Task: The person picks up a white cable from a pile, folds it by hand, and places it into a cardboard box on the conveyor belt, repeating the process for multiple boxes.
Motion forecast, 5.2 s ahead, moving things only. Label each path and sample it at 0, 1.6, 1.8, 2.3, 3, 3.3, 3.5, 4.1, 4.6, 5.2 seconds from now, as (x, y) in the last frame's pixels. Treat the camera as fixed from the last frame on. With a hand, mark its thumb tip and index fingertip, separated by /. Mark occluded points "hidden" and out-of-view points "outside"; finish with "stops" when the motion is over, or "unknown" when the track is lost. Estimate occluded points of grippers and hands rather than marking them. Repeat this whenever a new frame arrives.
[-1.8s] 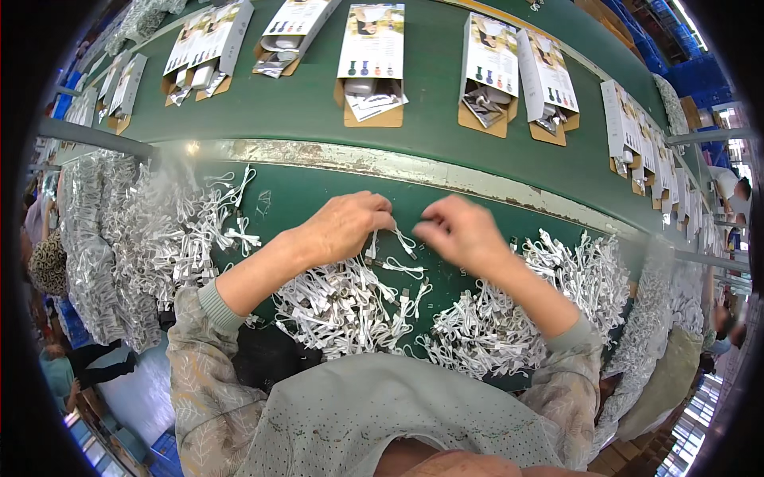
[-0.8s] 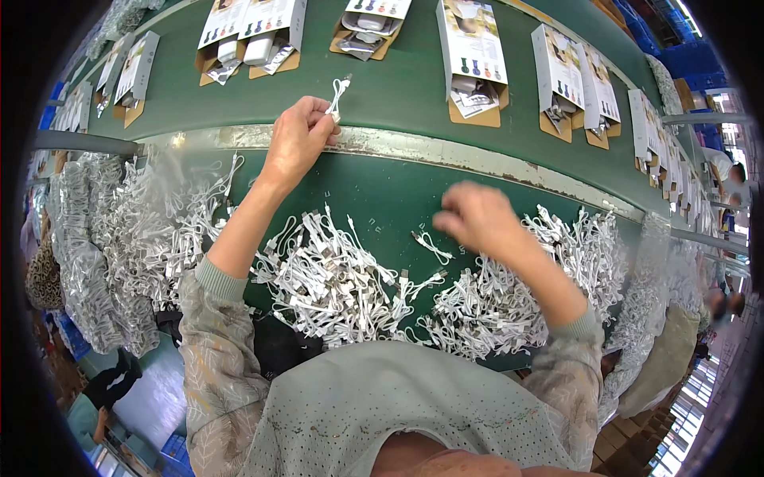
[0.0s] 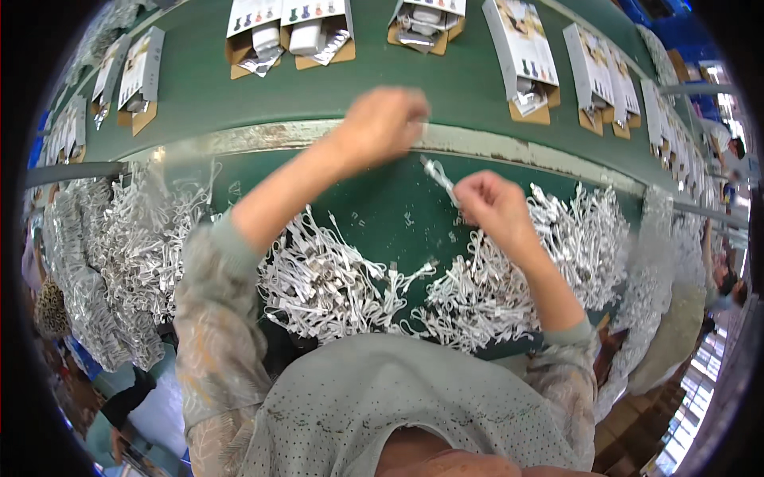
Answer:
white cable: hidden (361, 230) (365, 211) (335, 75) hidden hidden hidden hidden hidden hidden
white cable: hidden (324, 235) (285, 193) (274, 179) (283, 171) (279, 165) (269, 163) (270, 139) (320, 59) hidden
white cable: hidden hidden hidden (303, 164) (316, 156) (331, 148) (335, 122) (356, 30) hidden hidden
white cable: hidden hidden hidden hidden (302, 177) (302, 164) stops
white cable: hidden hidden hidden hidden hidden (306, 204) (306, 204) (306, 204) (306, 204) (333, 202)
left hand: (419, 136)/(416, 123) (313, 249)/(323, 216) (281, 210)/(283, 204) (275, 180)/(278, 178) (287, 166)/(293, 175) (276, 171)/(278, 166) (268, 174)/(268, 167) (268, 149)/(260, 153) (305, 77)/(306, 72) (284, 166)/(284, 155)
right hand: (461, 192)/(461, 195) (371, 242)/(370, 223) (388, 215)/(390, 212) (349, 90)/(344, 95) (340, 126)/(339, 120) (353, 157)/(357, 148) (355, 141)/(355, 144) (355, 35)/(354, 42) (403, 32)/(413, 55) (359, 213)/(364, 214)

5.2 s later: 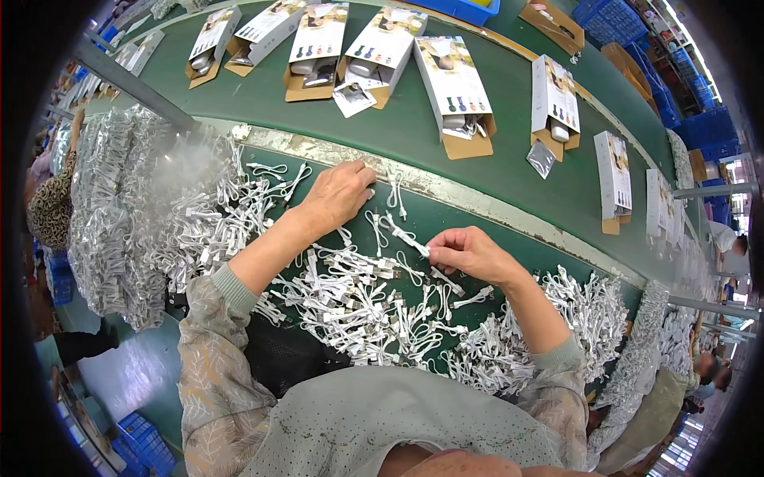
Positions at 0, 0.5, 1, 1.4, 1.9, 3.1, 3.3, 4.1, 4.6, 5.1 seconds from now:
white cable: (395, 196) (416, 187) (407, 103) hidden hidden hidden hidden hidden hidden hidden
white cable: (407, 237) (438, 127) hidden hidden hidden hidden hidden hidden hidden hidden
white cable: (377, 230) (377, 230) (377, 230) (377, 230) (382, 209) (406, 175) (465, 104) hidden hidden hidden
white cable: hidden hidden hidden hidden hidden hidden hidden (355, 242) (343, 186) (360, 106)
left hand: (366, 191)/(369, 181) (386, 182)/(394, 179) (405, 117)/(405, 124) (394, 181)/(414, 169) (358, 220)/(356, 214) (395, 186)/(382, 183) (468, 114)/(456, 109) (348, 257)/(349, 229) (346, 187)/(345, 200) (353, 115)/(349, 114)
right hand: (429, 253)/(428, 256) (436, 142)/(429, 144) (436, 152)/(434, 165) (417, 233)/(423, 232) (442, 187)/(448, 191) (437, 186)/(445, 190) (434, 190)/(441, 193) (437, 184)/(446, 187) (440, 184)/(448, 189) (443, 186)/(450, 190)

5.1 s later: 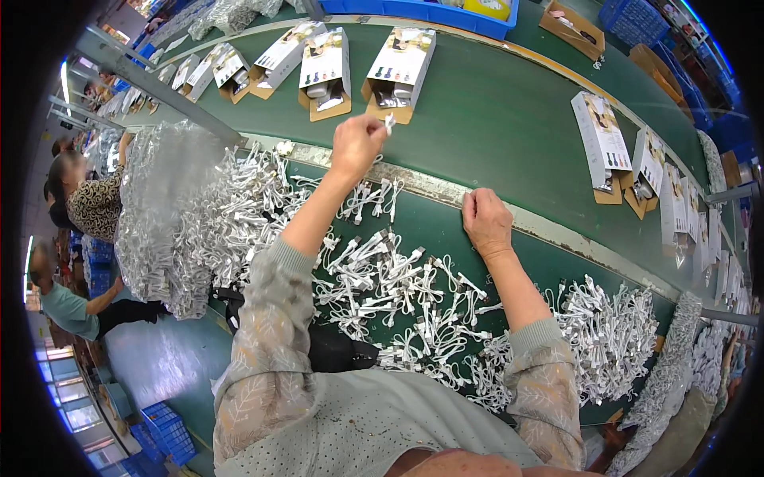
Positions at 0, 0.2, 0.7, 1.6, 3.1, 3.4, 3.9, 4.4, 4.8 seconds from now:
white cable: (388, 124) (386, 93) hidden hidden hidden hidden hidden hidden hidden
white cable: (380, 197) (380, 197) (375, 168) hidden hidden hidden hidden hidden hidden
white cable: hidden hidden hidden hidden (433, 117) (457, 112) hidden hidden hidden
white cable: hidden hidden hidden hidden hidden hidden hidden (360, 223) (412, 150)
left hand: (382, 132)/(379, 132) (386, 101)/(383, 95) (368, 176)/(363, 176) (376, 204)/(371, 201) (436, 122)/(432, 128) (465, 110)/(456, 110) (389, 196)/(381, 180) (360, 222)/(346, 205) (405, 143)/(401, 133)

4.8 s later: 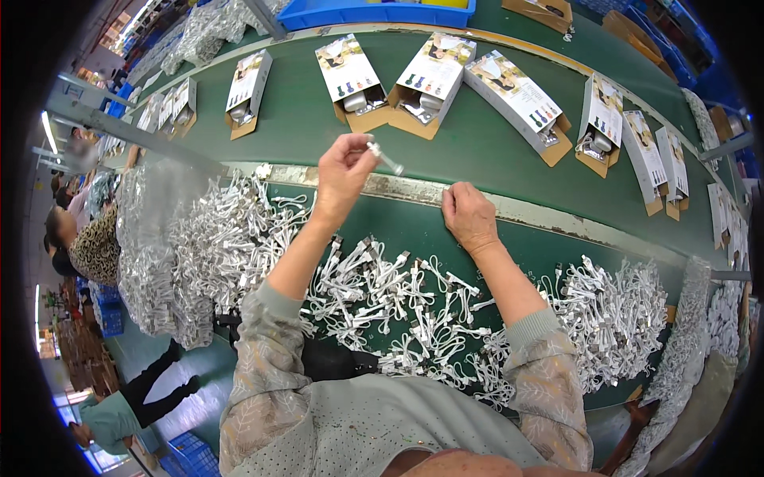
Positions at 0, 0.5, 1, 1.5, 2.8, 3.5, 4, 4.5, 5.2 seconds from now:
white cable: hidden hidden hidden hidden hidden (460, 290) (389, 96) hidden hidden
white cable: hidden hidden hidden hidden hidden hidden (471, 287) (477, 284) (443, 118)
left hand: (375, 151)/(370, 141) (454, 164)/(456, 154) (414, 265)/(407, 256) (533, 143)/(533, 137) (458, 133)/(447, 131) (433, 294)/(432, 286) (389, 105)/(387, 110) (464, 292)/(467, 280) (452, 119)/(455, 123)

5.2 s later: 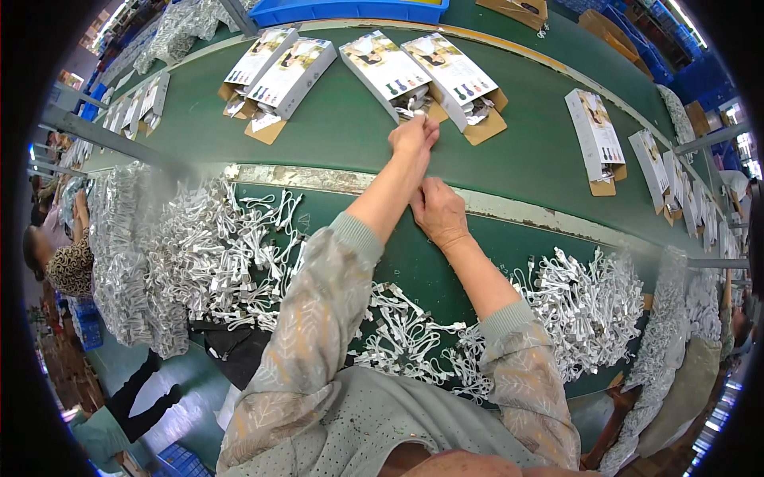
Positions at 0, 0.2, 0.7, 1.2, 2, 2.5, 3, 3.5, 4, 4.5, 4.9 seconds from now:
white cable: (412, 113) (425, 105) hidden hidden hidden hidden hidden hidden hidden hidden hidden
white cable: hidden hidden hidden (348, 252) (385, 106) (434, 100) hidden hidden hidden hidden hidden
white cable: hidden hidden hidden (377, 265) (446, 136) (500, 137) hidden hidden hidden hidden hidden
white cable: hidden hidden hidden hidden hidden hidden hidden (395, 247) (411, 185) (399, 95) hidden
white cable: hidden hidden hidden hidden hidden hidden hidden (333, 238) (335, 219) (332, 222) (328, 208)
left hand: (421, 114)/(425, 118) (427, 105)/(430, 107) (424, 172)/(432, 158) (332, 244)/(334, 239) (374, 115)/(370, 118) (424, 102)/(420, 103) (371, 204)/(378, 189) (336, 240)/(334, 237) (338, 216)/(337, 223) (336, 223)/(333, 231) (328, 206)/(334, 208)
right hand: (417, 190)/(424, 191) (414, 195)/(422, 189) (419, 186)/(425, 187) (391, 276)/(389, 265) (442, 149)/(437, 151) (491, 144)/(485, 145) (419, 207)/(418, 205) (414, 246)/(418, 247) (426, 203)/(418, 207) (398, 103)/(393, 112) (345, 230)/(362, 221)

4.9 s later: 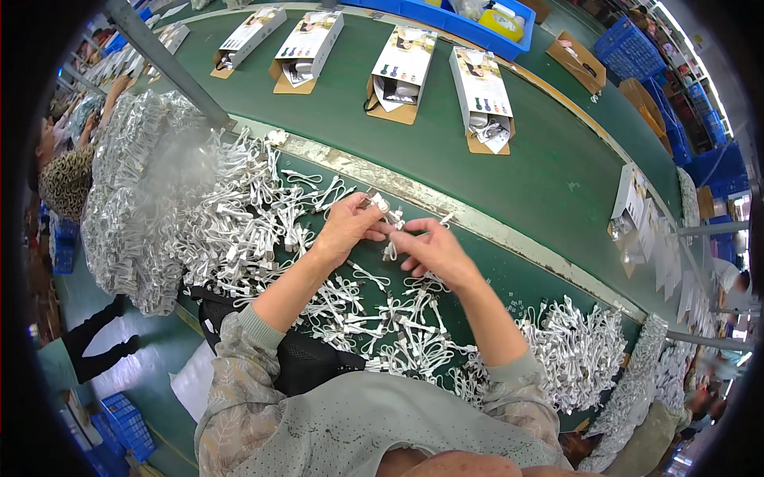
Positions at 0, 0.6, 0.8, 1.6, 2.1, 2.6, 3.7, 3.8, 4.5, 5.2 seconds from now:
white cable: (380, 206) (367, 181) (377, 202) (410, 235) (409, 216) (426, 194) hidden hidden hidden hidden
white cable: (392, 240) (420, 237) (465, 169) hidden hidden hidden hidden hidden hidden hidden
white cable: hidden hidden hidden (419, 228) (429, 206) (436, 213) hidden hidden hidden hidden
white cable: (444, 221) (444, 221) (444, 221) (444, 221) (444, 221) (444, 221) (444, 221) (444, 221) (331, 115) hidden
left hand: (383, 205)/(384, 208) (369, 179)/(371, 186) (379, 195)/(377, 207) (409, 239)/(403, 236) (399, 224)/(396, 225) (412, 204)/(410, 206) (469, 169)/(464, 156) (464, 182)/(457, 171) (337, 131)/(327, 134) (326, 199)/(322, 194)
right hand: (396, 234)/(406, 228) (422, 238)/(419, 246) (462, 171)/(458, 182) (424, 220)/(424, 218) (444, 208)/(441, 211) (423, 217)/(420, 218) (541, 196)/(543, 190) (530, 199)/(531, 193) (472, 220)/(471, 213) (471, 218)/(470, 212)

